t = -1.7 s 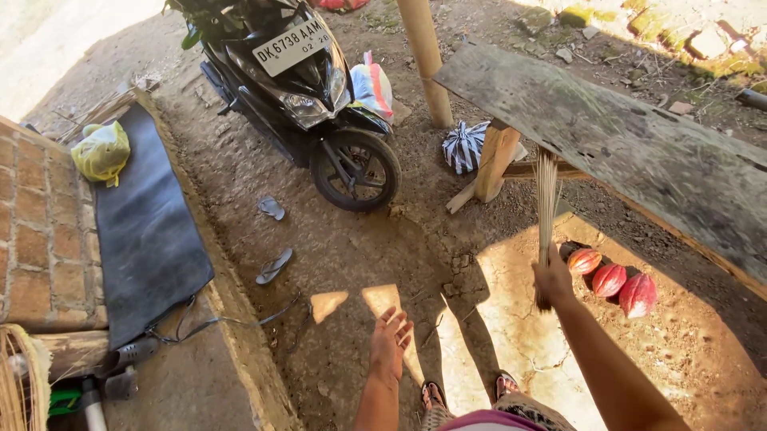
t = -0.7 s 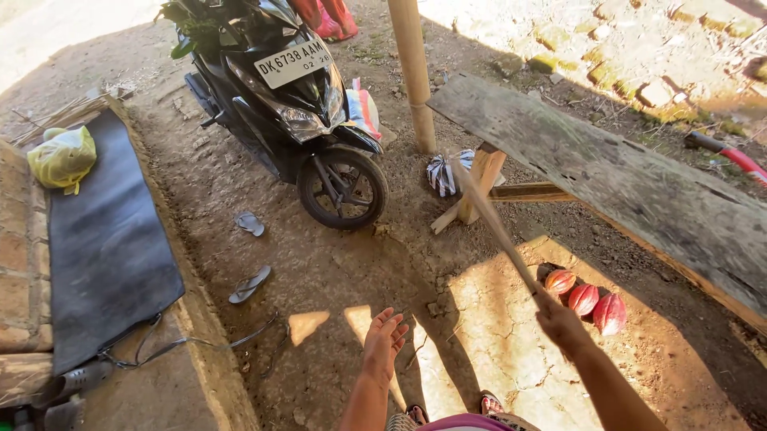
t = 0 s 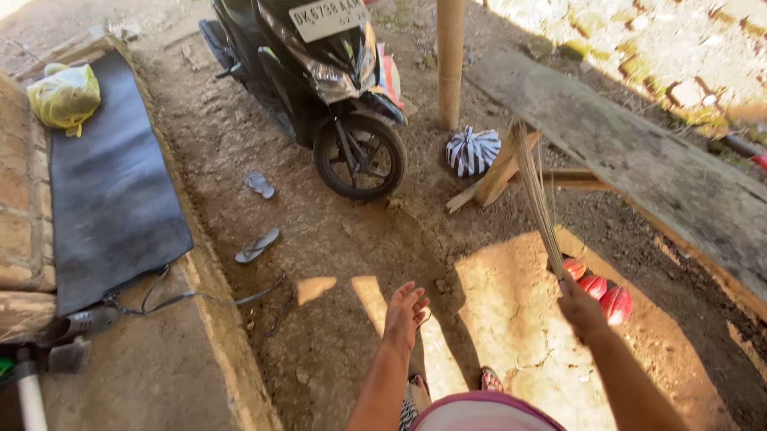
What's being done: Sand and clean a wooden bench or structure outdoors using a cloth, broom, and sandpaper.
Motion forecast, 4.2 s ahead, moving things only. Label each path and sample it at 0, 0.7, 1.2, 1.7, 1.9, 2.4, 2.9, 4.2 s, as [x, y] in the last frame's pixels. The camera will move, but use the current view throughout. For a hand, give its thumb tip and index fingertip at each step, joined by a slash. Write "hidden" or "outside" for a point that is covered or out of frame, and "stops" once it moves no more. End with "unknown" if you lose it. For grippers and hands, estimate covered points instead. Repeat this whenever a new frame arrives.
stick hand broom: [544, 225] [520, 242] [499, 223] [459, 220] [463, 191] [513, 145] [475, 166] [497, 218]
left hand: [414, 293]/[412, 283] [411, 295]/[408, 287] [401, 273]/[400, 267] [362, 217]/[363, 214] [371, 216]/[372, 211] [356, 204]/[357, 203] [360, 185]/[363, 184] [371, 196]/[376, 194]
right hand: [555, 297]/[561, 270] [543, 285]/[542, 259] [523, 267]/[523, 244] [473, 255]/[477, 240] [459, 225]/[470, 212] [490, 166]/[493, 172] [469, 189]/[473, 192] [466, 248]/[489, 243]

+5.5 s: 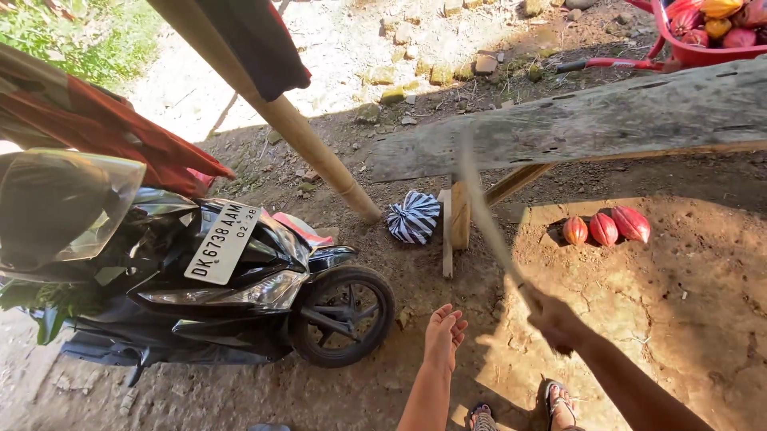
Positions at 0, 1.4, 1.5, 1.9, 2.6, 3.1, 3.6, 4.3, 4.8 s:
stick hand broom: [499, 245] outside outside outside outside outside outside outside outside
left hand: [451, 313]/[451, 303] [553, 304]/[553, 292] [605, 306]/[603, 294] outside outside outside outside outside outside
right hand: [530, 314]/[529, 278] outside outside outside outside outside outside outside outside

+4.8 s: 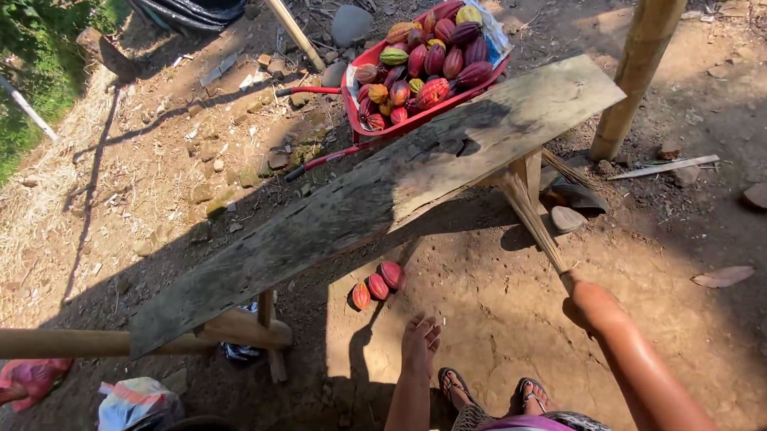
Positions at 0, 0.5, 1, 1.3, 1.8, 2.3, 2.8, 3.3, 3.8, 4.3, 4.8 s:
stick hand broom: [546, 243] [541, 240] [545, 256] [520, 259] [563, 272] [588, 267] [561, 293] [546, 244] [512, 255] [481, 331] [475, 273]
left hand: [426, 319]/[423, 310] [431, 318]/[426, 315] [428, 319]/[423, 310] [425, 322]/[421, 311] [434, 319]/[430, 309] [447, 318]/[445, 306] [447, 318]/[446, 306] [433, 345]/[428, 332] [420, 357]/[416, 342] [390, 405]/[386, 393] [378, 402]/[374, 389]
right hand: [573, 300]/[568, 277] [566, 298]/[565, 266] [572, 302]/[566, 284] [558, 320]/[552, 283] [602, 356]/[602, 319] [593, 351]/[603, 317] [584, 376]/[587, 334] [555, 290]/[558, 281] [523, 310]/[529, 279] [510, 373]/[503, 345] [500, 313]/[496, 295]

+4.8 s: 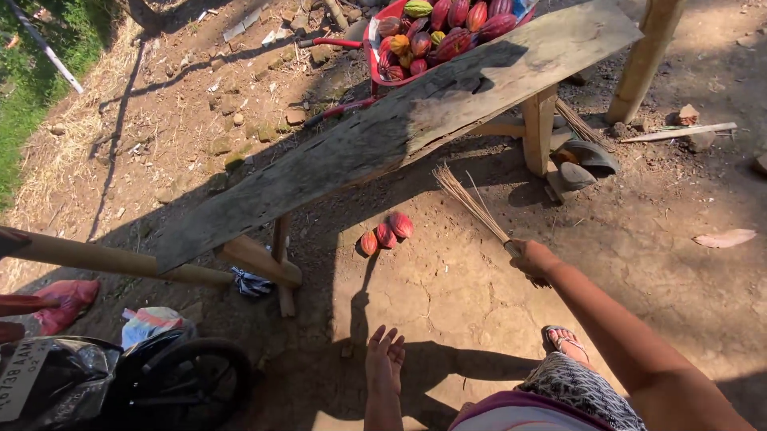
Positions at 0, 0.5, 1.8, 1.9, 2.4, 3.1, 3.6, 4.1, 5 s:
stick hand broom: [491, 225] [576, 193] [606, 246] [591, 247] [528, 246] [441, 302] [382, 357] outside outside
left hand: [388, 336]/[384, 326] [415, 315]/[410, 305] [438, 371]/[430, 358] [435, 396]/[427, 381] outside outside outside outside outside
right hand: [512, 264]/[510, 248] [592, 223]/[588, 221] [613, 298]/[614, 279] [595, 302]/[595, 271] [550, 299]/[550, 272] [489, 311]/[473, 282] [453, 331]/[430, 317] [427, 391]/[399, 390] outside

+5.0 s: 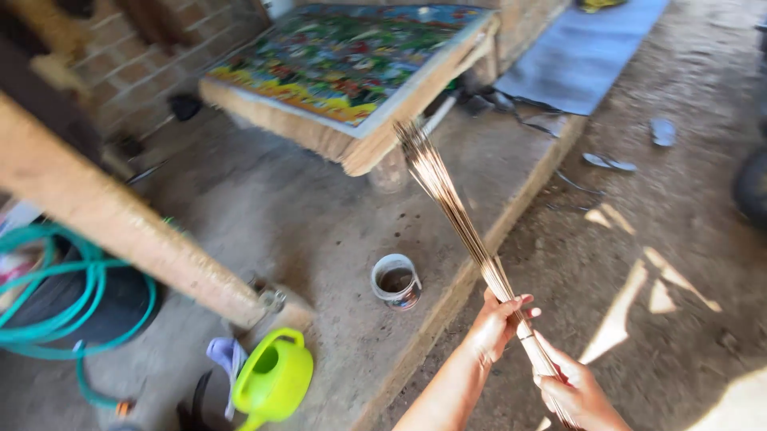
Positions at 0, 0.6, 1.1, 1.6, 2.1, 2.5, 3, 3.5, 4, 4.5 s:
stick hand broom: [489, 271] [340, 266] [158, 402] outside outside outside outside outside outside hidden
left hand: [515, 300]/[503, 281] [399, 266]/[395, 265] [226, 374]/[225, 375] outside outside outside outside [120, 392]/[128, 397] [211, 344]/[216, 351] [258, 321]/[258, 317]
right hand: [535, 379]/[532, 335] [454, 283]/[448, 276] [300, 371]/[297, 365] outside outside outside [117, 375]/[97, 377] [215, 338]/[225, 340] [290, 336]/[295, 327] [307, 327]/[310, 325]

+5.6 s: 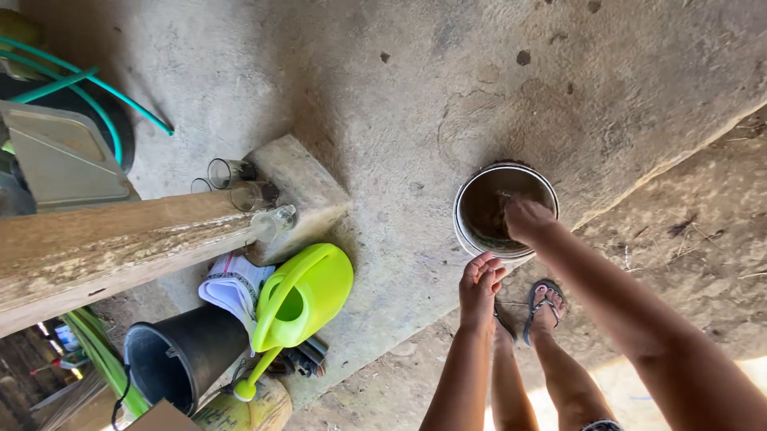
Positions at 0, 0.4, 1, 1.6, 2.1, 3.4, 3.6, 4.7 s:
small wet cloth: [505, 206] [489, 224] [486, 238] [491, 240] [509, 233] [511, 229] [511, 225] [501, 232]
left hand: [492, 266]/[492, 254] [494, 278]/[492, 265] [478, 232]/[478, 226] [469, 239]/[483, 234] [472, 247]/[486, 240] [468, 261]/[488, 253] [467, 260]/[489, 254] [479, 266]/[482, 258]
right hand: [516, 213]/[515, 214] [501, 233]/[493, 230] [497, 257]/[493, 254] [491, 240]/[492, 230] [495, 234]/[507, 227] [499, 221]/[498, 240] [498, 218]/[500, 241] [495, 242]/[485, 231]

